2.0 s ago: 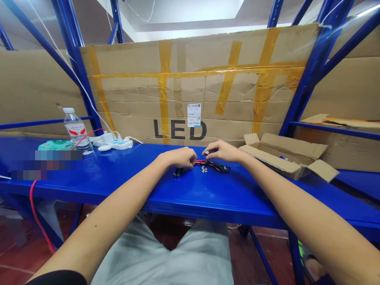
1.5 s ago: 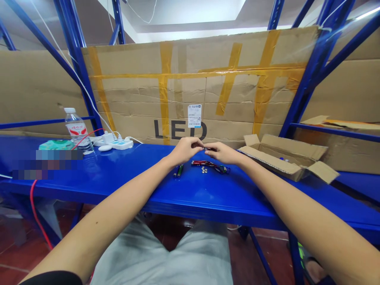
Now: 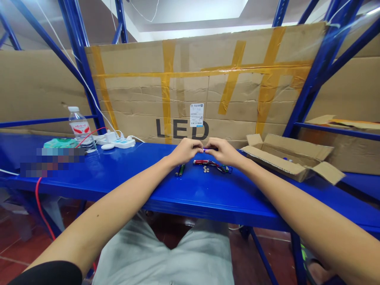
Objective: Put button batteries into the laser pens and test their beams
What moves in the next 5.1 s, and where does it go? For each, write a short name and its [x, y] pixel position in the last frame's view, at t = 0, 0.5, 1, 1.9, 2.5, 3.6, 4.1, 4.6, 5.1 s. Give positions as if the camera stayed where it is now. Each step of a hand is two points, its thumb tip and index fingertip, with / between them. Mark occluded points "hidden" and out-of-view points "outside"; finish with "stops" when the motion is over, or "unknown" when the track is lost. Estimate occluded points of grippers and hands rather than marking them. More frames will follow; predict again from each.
pen end cap with keychain clip: hidden hidden hidden hidden hidden hidden hidden [221, 167] [214, 162]
left hand: [202, 150]/[203, 152] [203, 150]/[204, 152] [205, 150]/[202, 150] [204, 153]/[204, 155] [204, 153]/[206, 156] [210, 160]/[213, 143] [208, 162]/[208, 143] [209, 161]/[203, 142] [208, 160]/[203, 142]
right hand: [205, 150]/[207, 152] [206, 148]/[207, 154] [208, 148]/[209, 149] [206, 154]/[207, 158] [205, 153]/[210, 159] [202, 145]/[201, 146] [202, 147]/[206, 151] [219, 171]/[224, 168] [213, 163]/[220, 164]

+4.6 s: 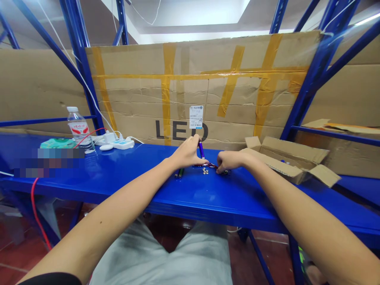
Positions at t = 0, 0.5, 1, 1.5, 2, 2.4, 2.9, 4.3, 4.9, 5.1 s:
blue laser pen: [201, 150] [201, 149] [200, 143] [197, 145] [196, 143] [196, 144] [196, 147] [200, 146] stops
pen end cap with keychain clip: [220, 169] [213, 164] [211, 144] [203, 146] [202, 146] [202, 147] [204, 143] [207, 146] [206, 152] hidden
left hand: [208, 163]/[202, 144] [208, 162]/[202, 144] [209, 155]/[201, 138] [202, 146]/[200, 141] [202, 147]/[201, 141] [202, 147]/[200, 140] [199, 142]/[201, 142] [200, 145]/[199, 143] [203, 148]/[203, 145] [202, 149]/[200, 145]
right hand: [218, 173]/[223, 170] [212, 165]/[219, 166] [207, 142]/[212, 145] [202, 150]/[201, 145] [203, 149]/[199, 148] [203, 149]/[198, 147] [207, 145]/[203, 143] [206, 149]/[207, 146] [200, 153]/[201, 156] [203, 151]/[199, 153]

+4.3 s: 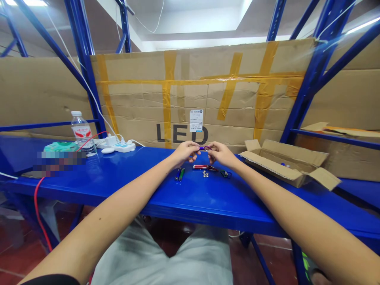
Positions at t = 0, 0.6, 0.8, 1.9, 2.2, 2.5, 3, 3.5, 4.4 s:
left hand: [201, 148]/[200, 147] [203, 151]/[203, 148] [202, 152]/[200, 148] [182, 131]/[196, 138] [182, 132]/[196, 138] [183, 132]/[195, 139] [194, 146]/[194, 137] [194, 149]/[196, 139] [193, 150]/[200, 144]
right hand: [206, 152]/[207, 149] [201, 156]/[201, 159] [203, 154]/[199, 156] [207, 151]/[204, 149] [208, 152]/[205, 152] [208, 151]/[206, 151] [208, 151]/[207, 152] [208, 151]/[207, 151] [208, 152]/[210, 154]

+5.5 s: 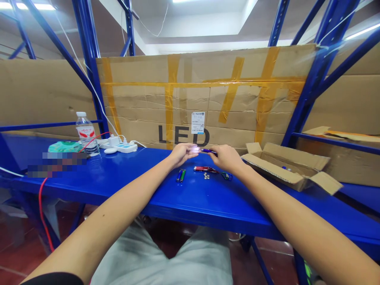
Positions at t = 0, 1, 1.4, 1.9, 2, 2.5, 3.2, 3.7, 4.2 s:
blue laser pen: [208, 151] [209, 151] [208, 151] [208, 151] [208, 151] [207, 155] [208, 150] [201, 158] [202, 165]
left hand: [193, 151]/[199, 145] [193, 151]/[199, 145] [193, 151]/[199, 145] [193, 151]/[199, 145] [192, 150]/[198, 144] [192, 150]/[198, 143] [193, 151]/[199, 146] [199, 160]/[202, 158] [196, 164]/[200, 163]
right hand: [209, 153]/[209, 153] [209, 152]/[207, 150] [209, 153]/[207, 153] [209, 152]/[206, 150] [209, 153]/[206, 151] [208, 156]/[205, 157] [209, 152]/[204, 150] [203, 159]/[199, 158] [209, 164]/[207, 165]

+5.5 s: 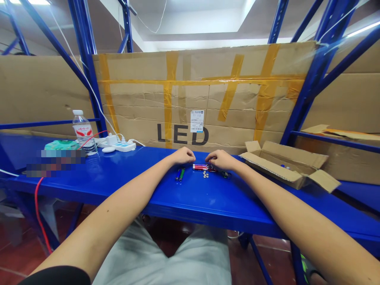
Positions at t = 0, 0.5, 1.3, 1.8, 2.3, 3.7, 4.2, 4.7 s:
green laser pen barrel: [182, 174] [182, 175] [205, 161] [217, 152] [217, 151] [210, 161] [211, 157] [212, 158]
silver button battery: hidden hidden hidden [205, 173] [202, 174] [204, 155] [207, 156] [208, 158]
left hand: [194, 160]/[195, 162] [183, 167]/[185, 168] [192, 174]/[190, 172] [205, 172]/[208, 173] [201, 174]/[202, 175] [202, 158]/[204, 159] [203, 157]/[208, 160] [204, 163]/[209, 163]
right hand: [212, 161]/[206, 163] [190, 174]/[180, 175] [210, 165]/[207, 164] [219, 155]/[215, 153] [220, 154]/[216, 153] [211, 167]/[207, 165] [210, 162]/[206, 159] [211, 164]/[210, 163]

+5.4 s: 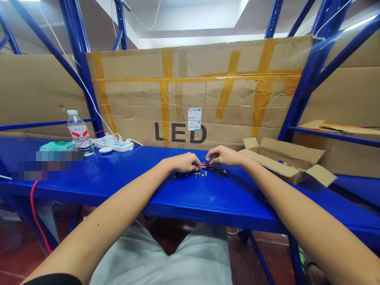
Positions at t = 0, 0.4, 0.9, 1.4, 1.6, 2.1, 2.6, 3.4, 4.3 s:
silver button battery: [198, 172] [197, 172] [195, 172] [205, 156] [206, 155] [207, 157] hidden hidden hidden
silver button battery: hidden hidden [200, 173] [200, 173] [200, 173] [200, 173] [199, 171] [203, 159] hidden
left hand: [197, 170]/[200, 173] [195, 171]/[199, 173] [192, 173]/[194, 173] [203, 157]/[205, 158] [204, 159]/[208, 159] [203, 158]/[209, 160] [199, 172]/[199, 173] [202, 159]/[204, 160] [194, 175]/[193, 177]

